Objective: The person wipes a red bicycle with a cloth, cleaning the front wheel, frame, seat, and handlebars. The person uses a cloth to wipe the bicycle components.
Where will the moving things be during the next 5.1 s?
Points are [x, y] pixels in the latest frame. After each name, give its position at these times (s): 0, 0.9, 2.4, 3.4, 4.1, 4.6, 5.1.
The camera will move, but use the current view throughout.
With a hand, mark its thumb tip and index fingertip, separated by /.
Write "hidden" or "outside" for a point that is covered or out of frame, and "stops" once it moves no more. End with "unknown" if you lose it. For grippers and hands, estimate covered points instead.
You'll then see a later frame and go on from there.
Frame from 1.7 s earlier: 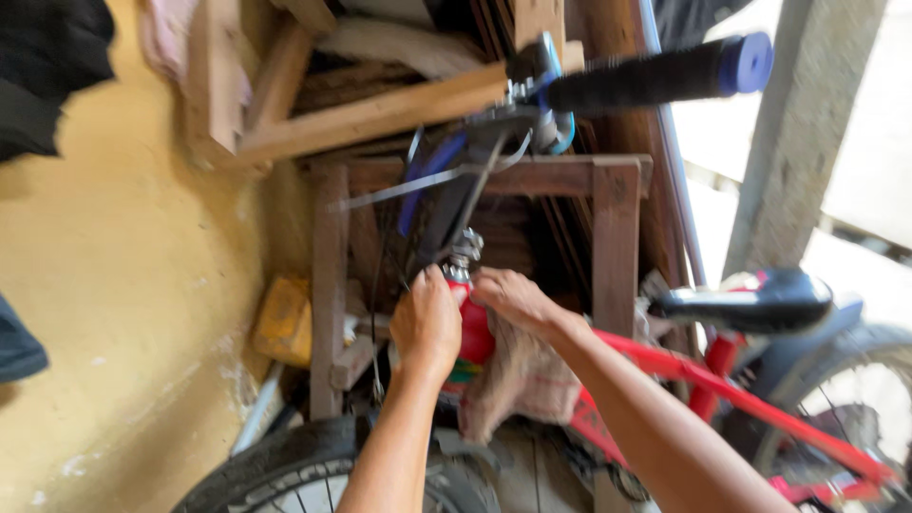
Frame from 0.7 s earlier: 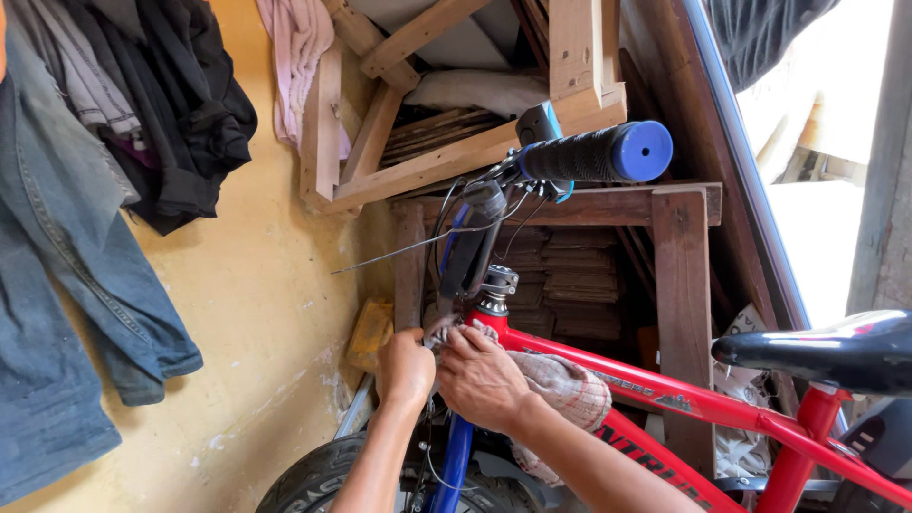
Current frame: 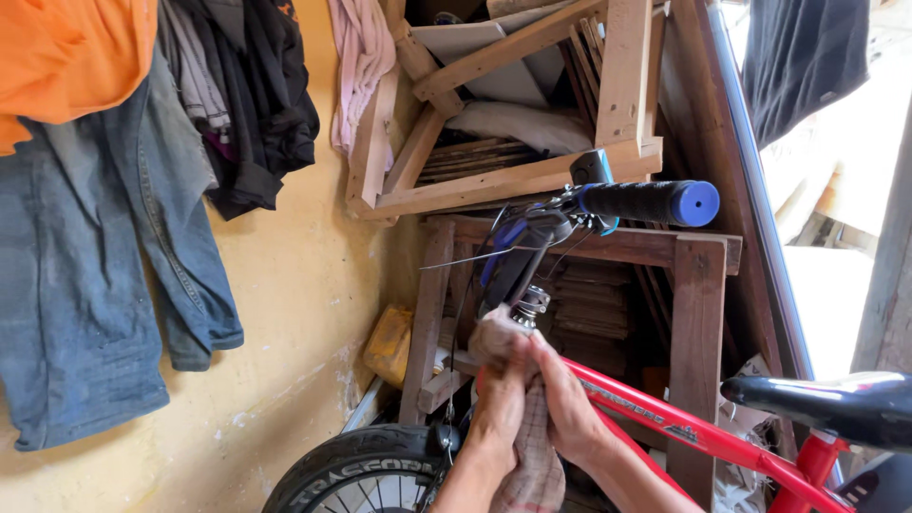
checkered beige cloth: [524, 406] [479, 365] [499, 316] [513, 366] [476, 379] [507, 383] [498, 388]
left hand: [518, 342]/[514, 336] [484, 268]/[489, 264] [536, 258]/[520, 209] [496, 281]/[486, 261] [472, 286]/[471, 270] [501, 318]/[497, 323] [524, 379]/[498, 360]
right hand: [545, 340]/[531, 329] [552, 374]/[559, 346] stops

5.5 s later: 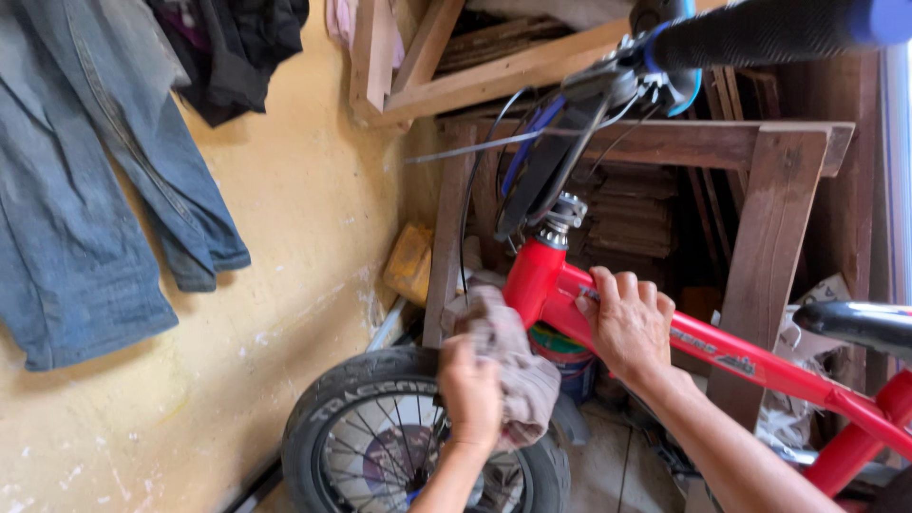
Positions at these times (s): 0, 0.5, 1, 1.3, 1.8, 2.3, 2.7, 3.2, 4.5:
checkered beige cloth: [506, 363] [458, 297] [474, 260] [471, 270] [466, 330] [457, 330] [489, 329] stops
left hand: [483, 355]/[482, 338] [442, 228]/[441, 196] [516, 169]/[516, 142] [489, 182]/[490, 163] [470, 278]/[468, 259] [440, 282]/[442, 270] [503, 261]/[518, 259] [502, 265]/[504, 255] [509, 249]/[509, 246]

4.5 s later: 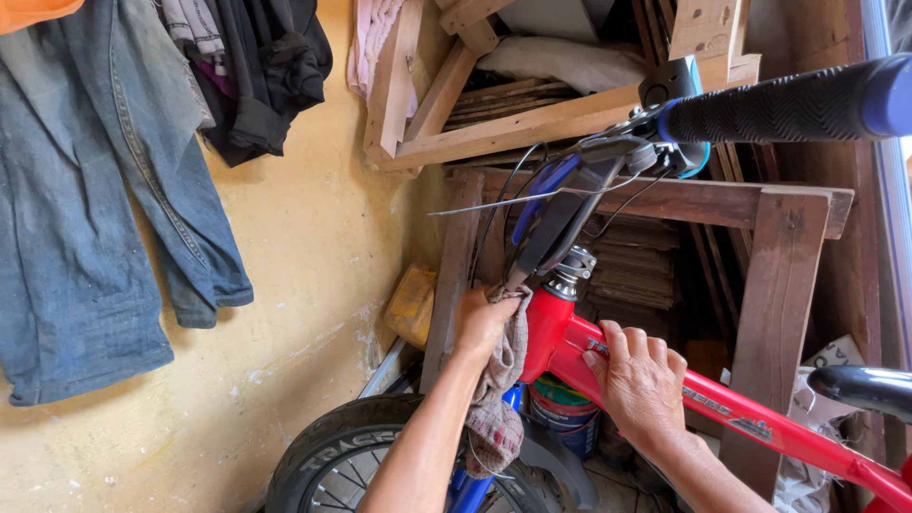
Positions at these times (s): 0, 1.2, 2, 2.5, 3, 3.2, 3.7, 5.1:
checkered beige cloth: [499, 382] [444, 444] [449, 448] [461, 494] [469, 462] [463, 430] [532, 466] outside
left hand: [517, 301]/[517, 298] [481, 391]/[471, 371] [460, 388]/[454, 367] [472, 431]/[483, 422] [477, 398]/[478, 381] [446, 364]/[447, 363] [590, 471]/[585, 457] outside/[450, 487]

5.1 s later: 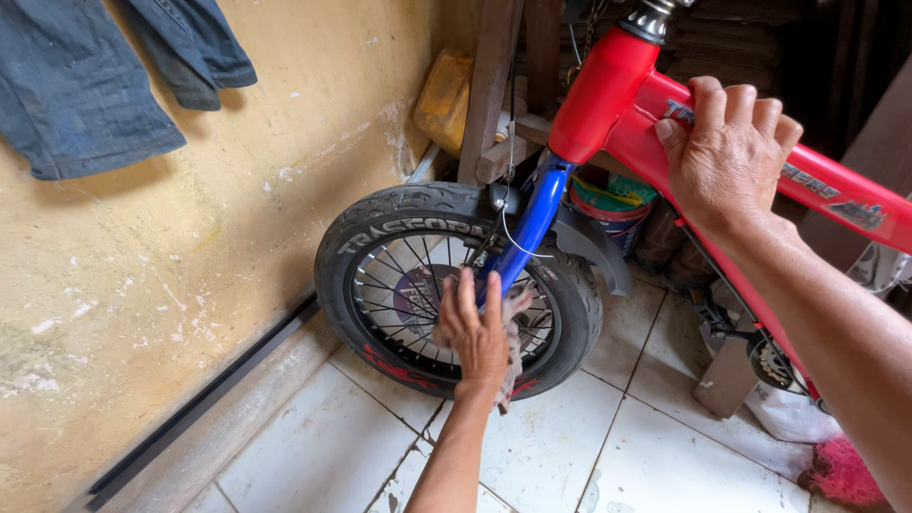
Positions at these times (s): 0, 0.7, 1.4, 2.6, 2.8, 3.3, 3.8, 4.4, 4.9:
checkered beige cloth: [502, 335] [608, 300] outside outside outside outside outside outside outside
left hand: [498, 310]/[489, 278] [599, 249]/[576, 159] [829, 185]/[796, 126] [816, 174]/[766, 152] [814, 176]/[765, 155] [815, 175]/[761, 161] stops
right hand: [665, 131]/[698, 101] [672, 141]/[700, 78] outside outside outside outside outside outside outside

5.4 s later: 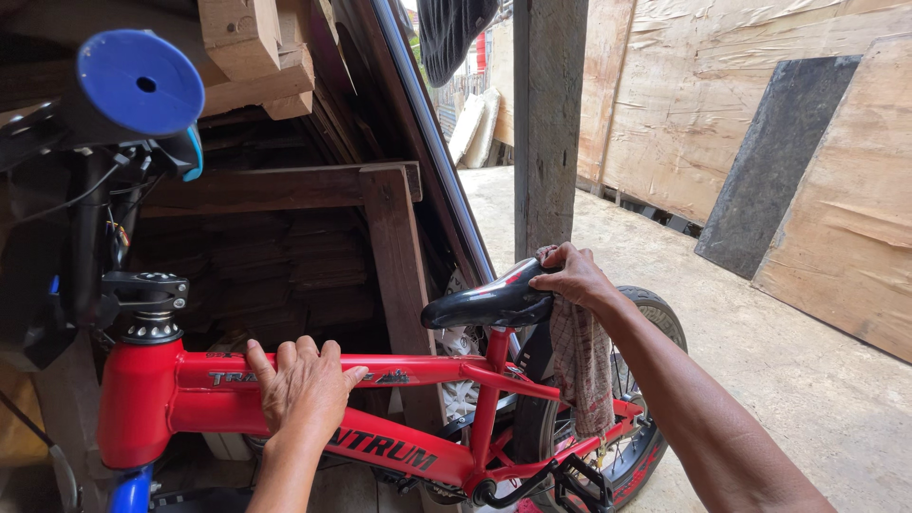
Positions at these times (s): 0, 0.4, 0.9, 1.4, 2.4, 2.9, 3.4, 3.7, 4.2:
checkered beige cloth: [580, 349] [571, 346] [579, 344] [555, 227] [521, 292] [552, 320] [494, 319] [533, 322] [605, 295]
right hand: [531, 286]/[548, 264] [540, 274]/[548, 262] [528, 290]/[548, 260] [550, 239]/[535, 216] [465, 270]/[468, 267] [513, 333]/[492, 301] [447, 284]/[454, 285] [468, 266]/[485, 271] [572, 315]/[562, 293]

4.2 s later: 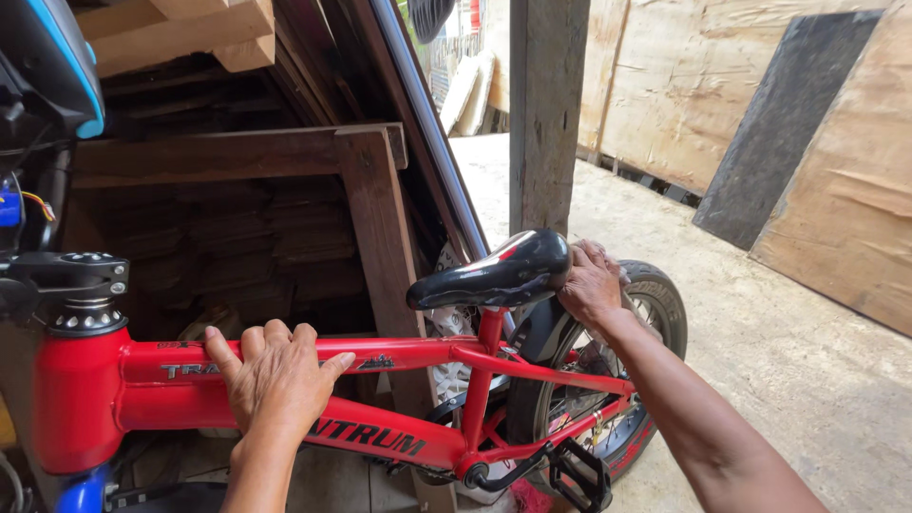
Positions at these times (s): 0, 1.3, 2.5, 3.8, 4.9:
checkered beige cloth: [598, 271] [545, 382] [588, 355] [522, 355] [283, 429]
left hand: [347, 354]/[306, 355] [350, 352]/[307, 349] [351, 354]/[306, 347] [337, 361]/[290, 348] [97, 433]/outside
right hand: [564, 292]/[553, 269] [530, 337]/[528, 333] [610, 333]/[598, 315] [515, 367]/[497, 317] [248, 371]/[202, 321]

